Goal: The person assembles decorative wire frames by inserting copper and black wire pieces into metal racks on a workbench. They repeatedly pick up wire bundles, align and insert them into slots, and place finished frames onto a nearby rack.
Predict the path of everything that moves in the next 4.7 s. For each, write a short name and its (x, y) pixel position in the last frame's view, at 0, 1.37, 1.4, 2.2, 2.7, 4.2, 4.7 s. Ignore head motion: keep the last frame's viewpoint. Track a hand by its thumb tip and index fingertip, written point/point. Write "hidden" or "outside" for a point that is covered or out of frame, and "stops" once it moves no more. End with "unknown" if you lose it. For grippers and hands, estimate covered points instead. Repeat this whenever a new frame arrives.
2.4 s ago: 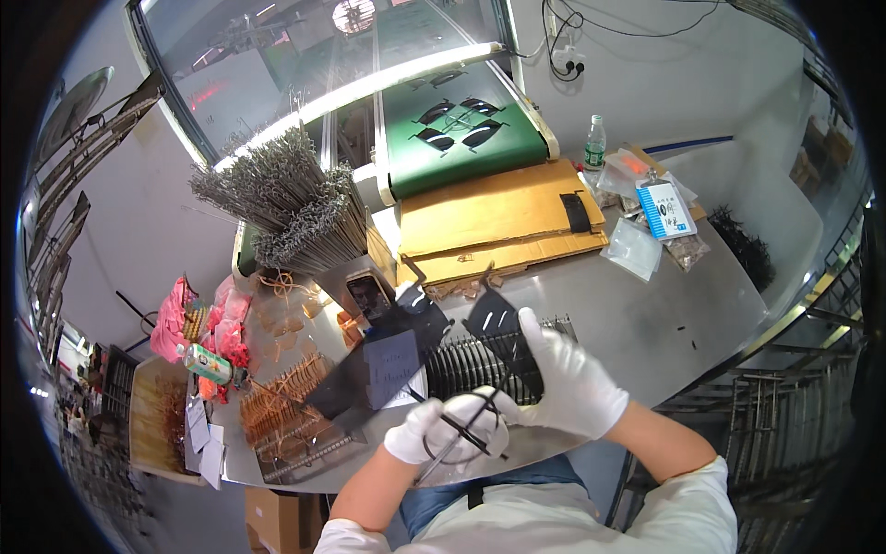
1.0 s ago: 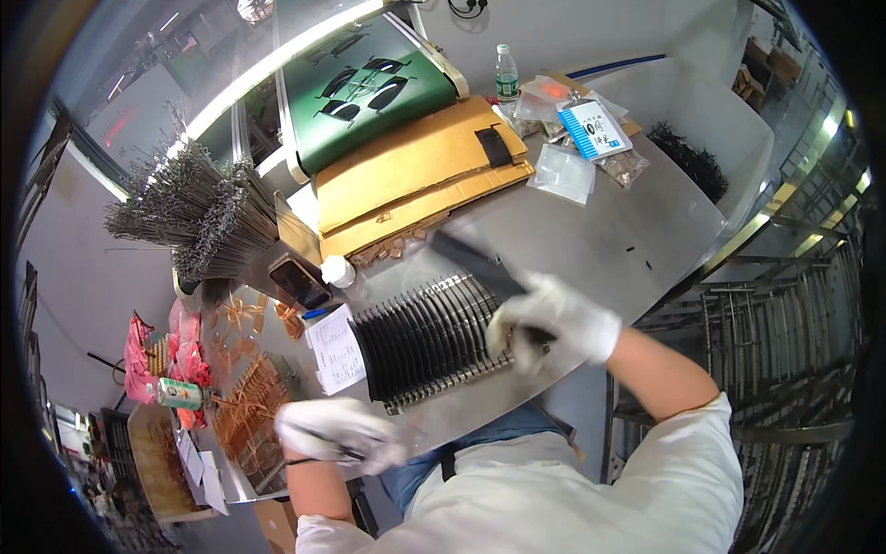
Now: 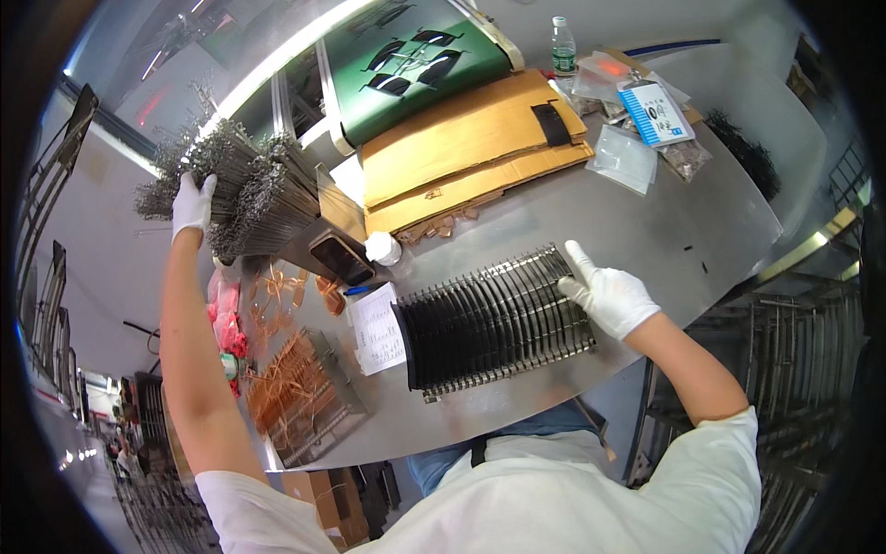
metal rack full of black lenses: (496, 321) (600, 273) (600, 273) (598, 275) (598, 273) (560, 305) (578, 307)
thin metal locking rod: hidden (482, 323) (470, 317) (440, 320) (485, 321) hidden hidden
left hand: (204, 178)/(191, 178) (429, 300)/(433, 301) (431, 303)/(435, 304) (472, 314)/(475, 316) (436, 308)/(450, 309) (245, 208)/(235, 214) (167, 212)/(173, 207)
right hand: (565, 281)/(579, 243) (697, 273)/(692, 241) (690, 261)/(685, 229) (549, 319)/(516, 290) (600, 292)/(570, 251) (542, 301)/(515, 272) (511, 306)/(482, 276)

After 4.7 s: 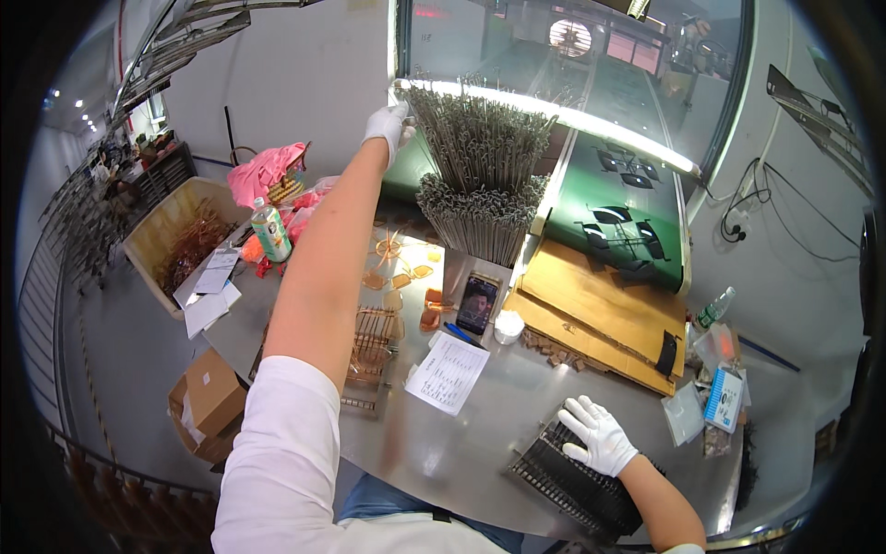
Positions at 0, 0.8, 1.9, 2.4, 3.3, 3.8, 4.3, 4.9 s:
metal rack full of black lenses: (579, 478) (557, 480) (559, 479) (563, 483) (563, 483) (646, 540) (606, 507) (581, 453)
thin metal locking rod: (419, 138) (509, 413) (499, 392) hidden hidden hidden hidden hidden
left hand: (394, 110)/(400, 113) (497, 364)/(500, 369) (512, 388)/(517, 393) (524, 410)/(521, 401) (478, 489)/(493, 444) (512, 545)/(512, 538) (519, 496)/(522, 493) (555, 364)/(542, 350)
right hand: (562, 447)/(562, 412) (551, 454)/(560, 405) (546, 456)/(548, 413) (620, 454)/(629, 422) (541, 525)/(542, 508) (651, 550)/(675, 532) (599, 511)/(614, 512) (597, 453)/(607, 442)

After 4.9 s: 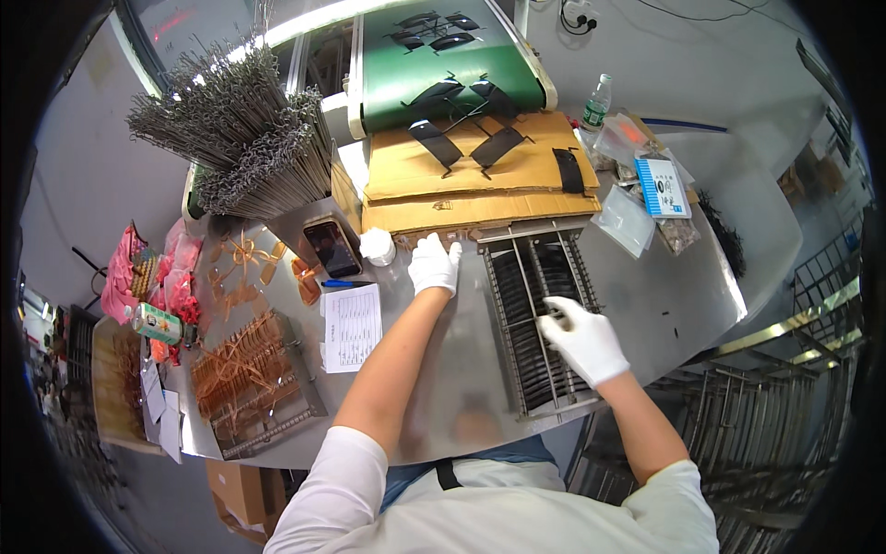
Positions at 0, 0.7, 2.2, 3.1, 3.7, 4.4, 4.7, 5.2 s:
metal rack full of black lenses: (543, 319) (534, 327) (459, 351) (612, 14) hidden hidden hidden hidden
metal rack with end plates: hidden hidden hidden (837, 132) (791, 259) (734, 337) (705, 386) (662, 390)
left hand: (458, 248)/(437, 242) (455, 259)/(446, 250) (433, 450)/(442, 419) (380, 264)/outside unknown
right hand: (550, 323)/(555, 302) (571, 376)/(577, 369) (677, 51)/outside unknown

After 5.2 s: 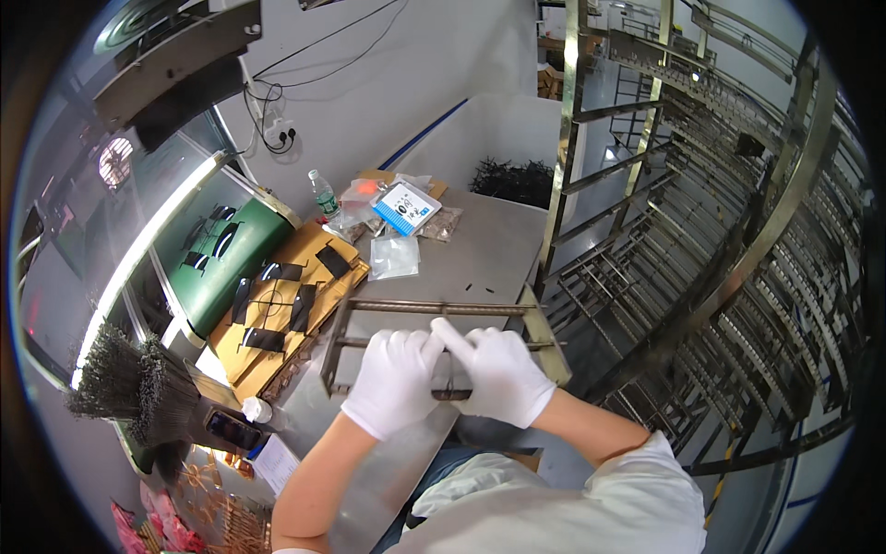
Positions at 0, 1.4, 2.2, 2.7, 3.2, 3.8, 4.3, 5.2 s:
slotted metal lens rack: hidden hidden (386, 406) (395, 418) (389, 418) (360, 420) stops
black ring-and-cross lens sprue: (273, 305) (273, 305) (273, 305) (273, 315) (256, 330) (280, 437) (213, 516) (245, 514)
dark visor lens: hidden hidden hidden hidden hidden (368, 437) (341, 425) hidden
dark visor lens: hidden hidden hidden hidden hidden hidden (170, 470) (271, 441)
dark visor lens: hidden hidden hidden hidden hidden hidden (149, 526) (183, 472)
right hand: (459, 395)/(447, 324) (506, 264)/(511, 237) (401, 154)/(397, 146) (320, 312)/(304, 314) (320, 344)/(302, 328) (352, 419)/(334, 399) (339, 421)/(340, 427) (298, 473)/(279, 445)

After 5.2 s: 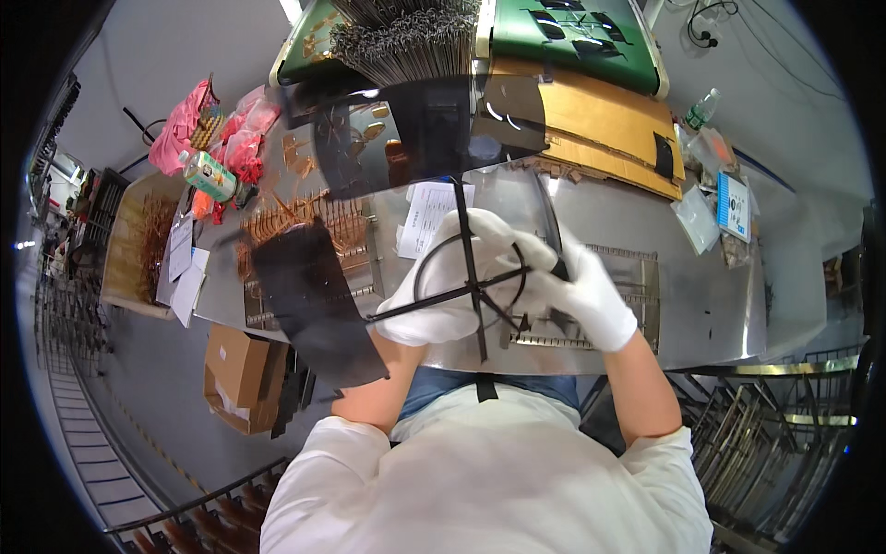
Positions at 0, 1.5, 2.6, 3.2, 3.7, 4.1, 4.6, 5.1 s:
black ring-and-cross lens sprue: (473, 287) (384, 308) hidden hidden hidden hidden hidden hidden
black ring-and-cross lens sprue: (577, 28) (577, 28) (577, 28) (577, 28) (584, 40) (609, 95) (559, 237) (342, 241)
dark visor lens: (550, 229) (537, 280) stops
dark visor lens: (422, 132) (564, 278) (548, 281) stops
dark visor lens: (316, 305) (304, 214) (564, 278) stops
left hand: (471, 265)/(492, 228) (314, 260)/(430, 295) (219, 171)/(317, 52) (500, 264)/(487, 225) (519, 320)/(507, 282) (507, 284)/(494, 255) (613, 277)/(575, 174) (300, 194)/(332, 163)
right hand: (530, 285)/(530, 230) (564, 279)/(547, 289) (562, 279)/(549, 281) (561, 230)/(588, 192) (594, 69)/(590, 72) (655, 151)/(657, 144) (586, 289)/(613, 216) (605, 265)/(590, 253)

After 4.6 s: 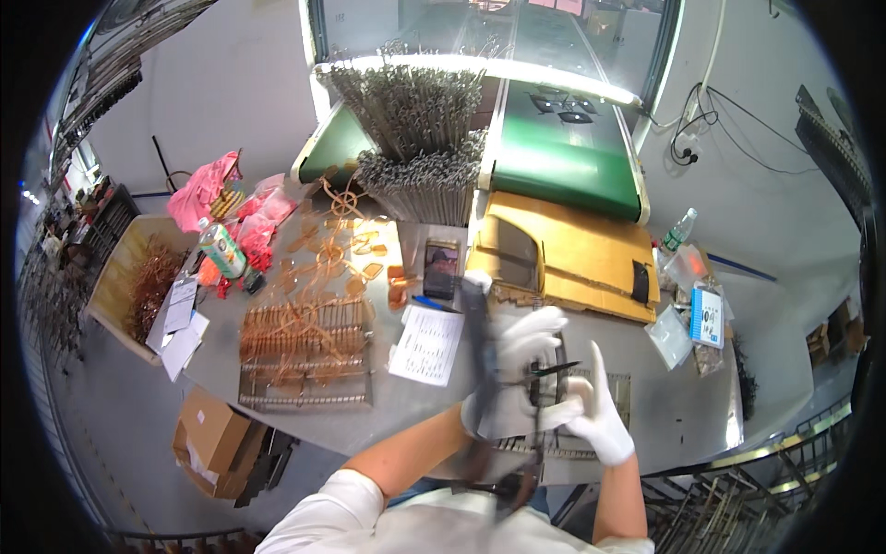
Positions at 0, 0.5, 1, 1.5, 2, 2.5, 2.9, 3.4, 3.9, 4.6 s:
black ring-and-cross lens sprue: (533, 374) (357, 365) (383, 375) (389, 369) (393, 368) (523, 446) (429, 390) (496, 415) (443, 438) (484, 435)
dark visor lens: hidden (572, 384) (544, 395) (547, 398) (538, 391) (545, 399) (552, 408) stops
dark visor lens: hidden (428, 291) (442, 302) (453, 297) (458, 293) (537, 420) (558, 397) (569, 408) stops
dark visor lens: hidden (258, 272) (286, 280) (294, 278) (295, 278) (480, 313) (418, 274) (468, 308) (581, 376) (554, 401)
dark visor lens: hidden (266, 444) (291, 449) (299, 449) (298, 449) (361, 410) (300, 375) (348, 384) (351, 329) (383, 331)
left hand: (576, 406)/(548, 330) (326, 315)/(358, 298) (352, 310)/(393, 317) (351, 307)/(395, 323) (356, 318)/(396, 300) (464, 423)/(504, 389) (373, 382)/(427, 333) (433, 395)/(485, 374) (371, 380)/(447, 435) (407, 373)/(472, 425)
right hand: (556, 414)/(586, 350) (576, 392)/(565, 380) (542, 401)/(541, 394) (543, 410)/(556, 383) (528, 406)/(553, 378) (528, 441)/(514, 382) (554, 395)/(537, 402) (538, 398)/(574, 347) (575, 399)/(569, 374) (550, 400)/(553, 382)

